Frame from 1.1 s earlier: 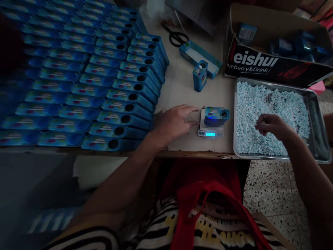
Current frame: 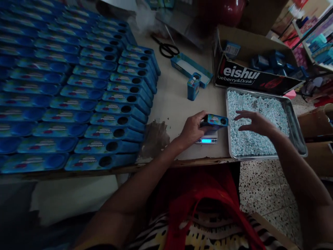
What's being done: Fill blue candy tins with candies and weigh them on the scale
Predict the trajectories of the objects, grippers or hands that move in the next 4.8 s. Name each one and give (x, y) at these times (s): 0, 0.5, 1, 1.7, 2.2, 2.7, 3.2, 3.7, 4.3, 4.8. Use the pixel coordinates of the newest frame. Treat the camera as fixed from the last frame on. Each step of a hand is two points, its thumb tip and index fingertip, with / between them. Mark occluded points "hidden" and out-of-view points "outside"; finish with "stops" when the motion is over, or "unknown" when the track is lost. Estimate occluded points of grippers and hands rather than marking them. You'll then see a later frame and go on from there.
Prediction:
blue candy tin: (214, 122) (234, 122) (211, 124) (211, 127) (211, 127) (214, 113) (140, 21) (144, 34) (149, 50) (149, 50)
blue candy tin: (194, 87) (194, 87) (194, 87) (194, 87) (194, 87) (194, 87) (192, 87) (206, 110) (213, 124) (216, 124)
left hand: (211, 126)/(213, 117) (224, 120)/(230, 116) (210, 130)/(203, 119) (182, 123)/(177, 112) (199, 126)/(196, 102) (211, 115)/(214, 107) (149, 23)/(144, 8) unknown
right hand: (236, 126)/(236, 119) (244, 116)/(240, 122) (244, 119)/(244, 117) (229, 113)/(236, 116) (218, 117)/(226, 115) (236, 112)/(231, 105) (198, 87)/(196, 85) (211, 111)/(211, 111) (242, 143)/(246, 128) (239, 133)/(238, 131)

